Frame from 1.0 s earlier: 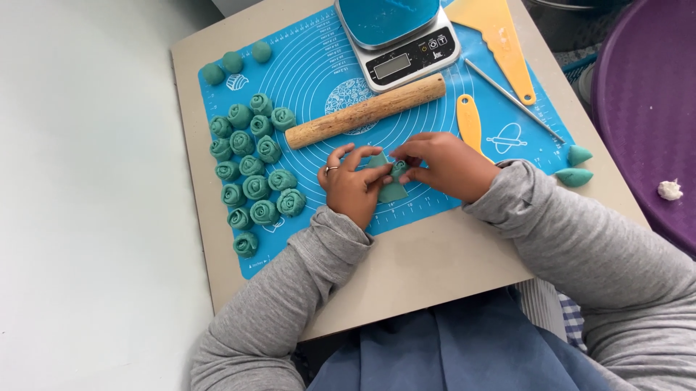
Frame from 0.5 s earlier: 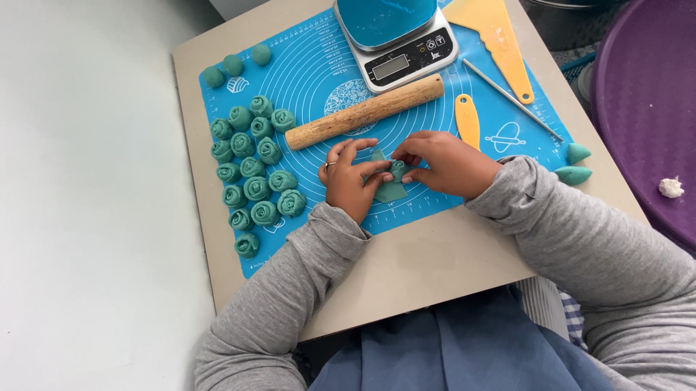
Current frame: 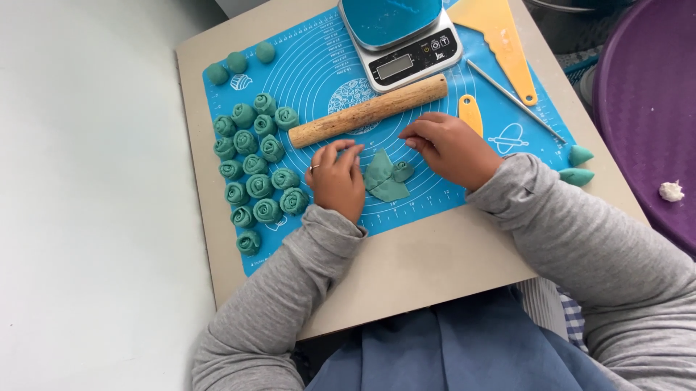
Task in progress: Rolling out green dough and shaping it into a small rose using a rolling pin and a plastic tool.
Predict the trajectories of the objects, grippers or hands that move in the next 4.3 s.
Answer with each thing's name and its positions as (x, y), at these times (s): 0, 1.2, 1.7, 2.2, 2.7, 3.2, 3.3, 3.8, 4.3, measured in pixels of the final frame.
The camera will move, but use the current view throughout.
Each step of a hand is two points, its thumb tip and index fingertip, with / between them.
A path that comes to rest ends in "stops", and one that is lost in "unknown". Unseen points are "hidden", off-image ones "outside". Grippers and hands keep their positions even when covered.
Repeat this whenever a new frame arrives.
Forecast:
left hand: (354, 160)/(362, 152) (371, 166)/(369, 168) (377, 163)/(377, 165) (375, 178)/(371, 178) (380, 166)/(375, 149) (369, 165)/(366, 154) (367, 165)/(365, 147) (367, 176)/(377, 153) (389, 202)/(371, 187)
right hand: (407, 140)/(404, 136) (383, 158)/(374, 151) (385, 160)/(373, 157) (381, 160)/(380, 157) (394, 154)/(391, 150) (393, 150)/(389, 143) (396, 150)/(390, 149) (406, 142)/(397, 140) (413, 202)/(398, 181)

